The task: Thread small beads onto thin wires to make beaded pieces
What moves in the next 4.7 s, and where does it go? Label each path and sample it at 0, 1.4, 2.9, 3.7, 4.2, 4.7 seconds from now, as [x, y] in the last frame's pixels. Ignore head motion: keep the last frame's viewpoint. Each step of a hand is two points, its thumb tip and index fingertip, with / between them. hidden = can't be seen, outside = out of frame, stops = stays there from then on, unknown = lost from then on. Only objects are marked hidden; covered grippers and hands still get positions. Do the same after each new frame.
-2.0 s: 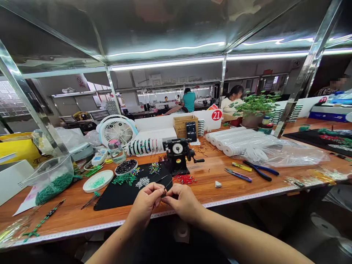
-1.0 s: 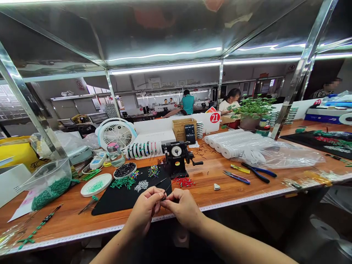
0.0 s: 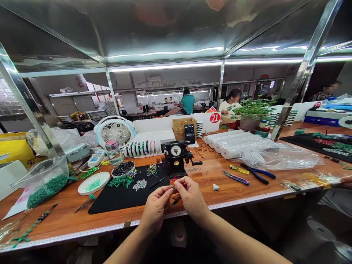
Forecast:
right hand: [175, 182]/[175, 187] [179, 188]/[180, 189] [178, 198]/[181, 196] [174, 186]/[175, 187] [176, 185]/[177, 187] [175, 196]/[179, 196]

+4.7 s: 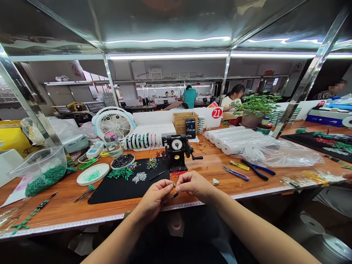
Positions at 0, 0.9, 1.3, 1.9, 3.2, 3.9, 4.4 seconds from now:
dark cord with green beads: [175, 192] [177, 192] [178, 193] [179, 190] [169, 208] [166, 205] [166, 215]
left hand: [174, 185]/[174, 188] [177, 190]/[178, 194] [180, 193]/[178, 197] [179, 191]/[177, 195] [169, 211]/[166, 218] [164, 209]/[164, 213] [171, 218]/[167, 229]
right hand: [176, 189]/[179, 190] [179, 193]/[181, 193] [180, 195]/[179, 193] [177, 185]/[178, 182] [169, 207]/[173, 210] [168, 206]/[169, 211] [170, 217]/[172, 218]

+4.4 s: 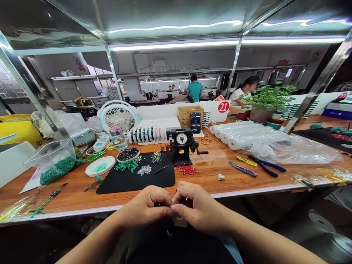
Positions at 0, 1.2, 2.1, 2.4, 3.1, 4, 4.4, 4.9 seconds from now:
dark cord with green beads: [172, 208] [172, 208] [172, 219] [173, 226] [172, 235] [180, 229] [175, 230] [175, 230]
left hand: [177, 211]/[173, 221] [170, 216]/[171, 207] [167, 219]/[171, 228] [168, 212]/[166, 231] [169, 211]/[166, 227] [173, 214]/[172, 231] stops
right hand: [175, 210]/[177, 211] [178, 210]/[173, 212] [175, 219]/[171, 222] [177, 225]/[171, 221] [178, 222]/[172, 224] [176, 219]/[172, 224] [179, 221]/[174, 224] [177, 219]/[171, 225]

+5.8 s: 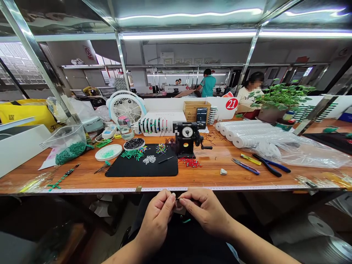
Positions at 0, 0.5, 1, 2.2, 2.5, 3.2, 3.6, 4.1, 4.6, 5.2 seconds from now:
dark cord with green beads: [181, 212] [179, 208] [180, 208] [179, 209] [180, 209] [180, 206] [181, 204] [168, 204] [182, 217] [194, 210]
left hand: [174, 196]/[174, 208] [177, 195]/[175, 208] [178, 197]/[179, 211] [176, 197]/[176, 209] [178, 198]/[178, 211] [176, 197]/[176, 208] [179, 198]/[179, 210] [167, 188]/[165, 202] [182, 204]/[178, 220] [164, 158]/[166, 156]
right hand: [181, 200]/[176, 208] [181, 200]/[178, 208] [181, 200]/[177, 207] [180, 199]/[178, 207] [181, 201]/[177, 207] [182, 198]/[180, 204] [184, 199]/[181, 206] [204, 185]/[194, 172] [184, 211]/[177, 211] [192, 204]/[192, 213]

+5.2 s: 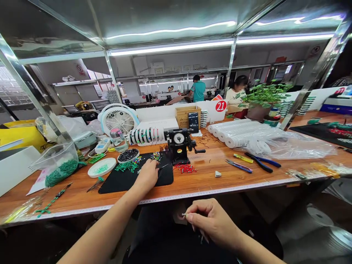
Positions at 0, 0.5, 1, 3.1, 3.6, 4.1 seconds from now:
dark cord with green beads: [188, 219] [189, 211] [182, 203] [182, 208] [169, 230] [165, 208]
thin black needle tool: [163, 166] [166, 167] [175, 209] [172, 198] [159, 206] [156, 206]
blue-handled pliers: [262, 161] [262, 161] [262, 161] [256, 158] [226, 178] [178, 210]
left hand: [158, 167]/[161, 165] [163, 173]/[166, 172] [174, 215]/[180, 196] [173, 192]/[173, 189] [166, 190]/[165, 193] [162, 190]/[161, 191]
right hand: [186, 212]/[187, 222] [188, 205]/[186, 215] [187, 206]/[180, 207] [255, 162]/[259, 163] [231, 183]/[238, 197] [186, 216]/[193, 241]

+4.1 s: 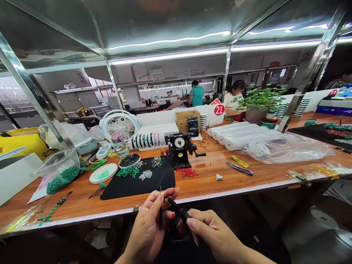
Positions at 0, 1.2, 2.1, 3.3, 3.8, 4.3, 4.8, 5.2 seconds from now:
dark cord with green beads: [168, 213] [169, 219] [170, 235] hidden [211, 184] [213, 183] stops
thin black needle tool: [161, 210] [156, 225] hidden hidden [205, 169] [208, 168] stops
blue-handled pliers: [182, 214] [186, 219] [179, 230] [264, 154] [278, 154] stops
purple-blue thread snips: [240, 169] [240, 169] [240, 169] [240, 169] [226, 160] [216, 163] [224, 163] [231, 163]
yellow lighter: [240, 161] [240, 161] [240, 161] [240, 161] [240, 161] [240, 161] [240, 161] [236, 155]
left hand: [165, 195]/[165, 196] [165, 202]/[163, 216] [159, 205]/[156, 220] unknown
right hand: [190, 221]/[198, 246] [196, 232]/[200, 238] [189, 240]/[202, 248] [257, 160]/[262, 160] [231, 162]/[228, 165] [222, 158]/[219, 173] [226, 158]/[225, 164] [236, 155]/[239, 155]

